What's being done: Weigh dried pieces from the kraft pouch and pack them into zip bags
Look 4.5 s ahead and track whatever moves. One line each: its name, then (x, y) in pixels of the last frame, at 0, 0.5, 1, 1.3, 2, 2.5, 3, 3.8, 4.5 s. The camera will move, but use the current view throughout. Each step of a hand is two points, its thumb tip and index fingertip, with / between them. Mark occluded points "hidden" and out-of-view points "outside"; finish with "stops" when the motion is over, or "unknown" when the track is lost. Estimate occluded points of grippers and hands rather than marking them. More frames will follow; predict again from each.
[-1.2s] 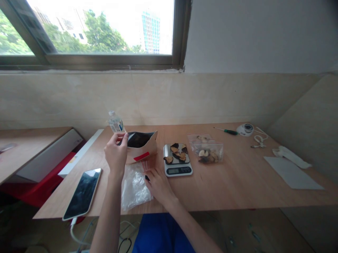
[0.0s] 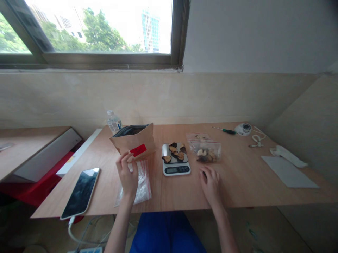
clear zip bag: (140, 181) (140, 181) (136, 177) (136, 177) (138, 174) (150, 169) (161, 165) (158, 164) (158, 165)
dark-rimmed dried slices: (167, 159) (166, 158) (171, 153) (173, 156) stops
left hand: (134, 160)/(132, 154) (141, 163)/(143, 156) (145, 173)/(147, 168) (149, 184)/(150, 179) (146, 181)/(146, 182) (159, 187)/(160, 177) (160, 179)/(162, 176) (153, 168)/(152, 166) (155, 168)/(154, 167)
right hand: (201, 173)/(199, 169) (165, 167)/(160, 160) (171, 156)/(167, 151) (177, 145)/(173, 145) (174, 163)/(168, 160) (163, 179)/(159, 176) (166, 179)/(159, 178) (180, 155)/(182, 144) (185, 152)/(181, 148)

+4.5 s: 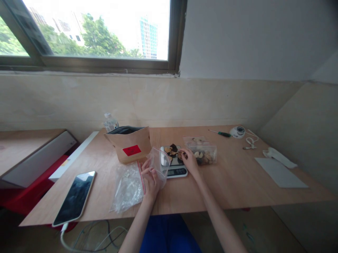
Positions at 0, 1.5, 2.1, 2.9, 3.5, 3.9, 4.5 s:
small bunch of dried slices: (180, 156) (158, 165) (158, 165) (157, 165) (156, 166) stops
dark-rimmed dried slices: (170, 159) (171, 159) (178, 160) (182, 158) (155, 158) (154, 164) (159, 166)
right hand: (183, 154)/(179, 150) (167, 159)/(169, 156) (176, 158)/(175, 157) (179, 155)/(178, 155) (156, 154)/(153, 153) (157, 160)/(153, 159) (167, 149)/(170, 142)

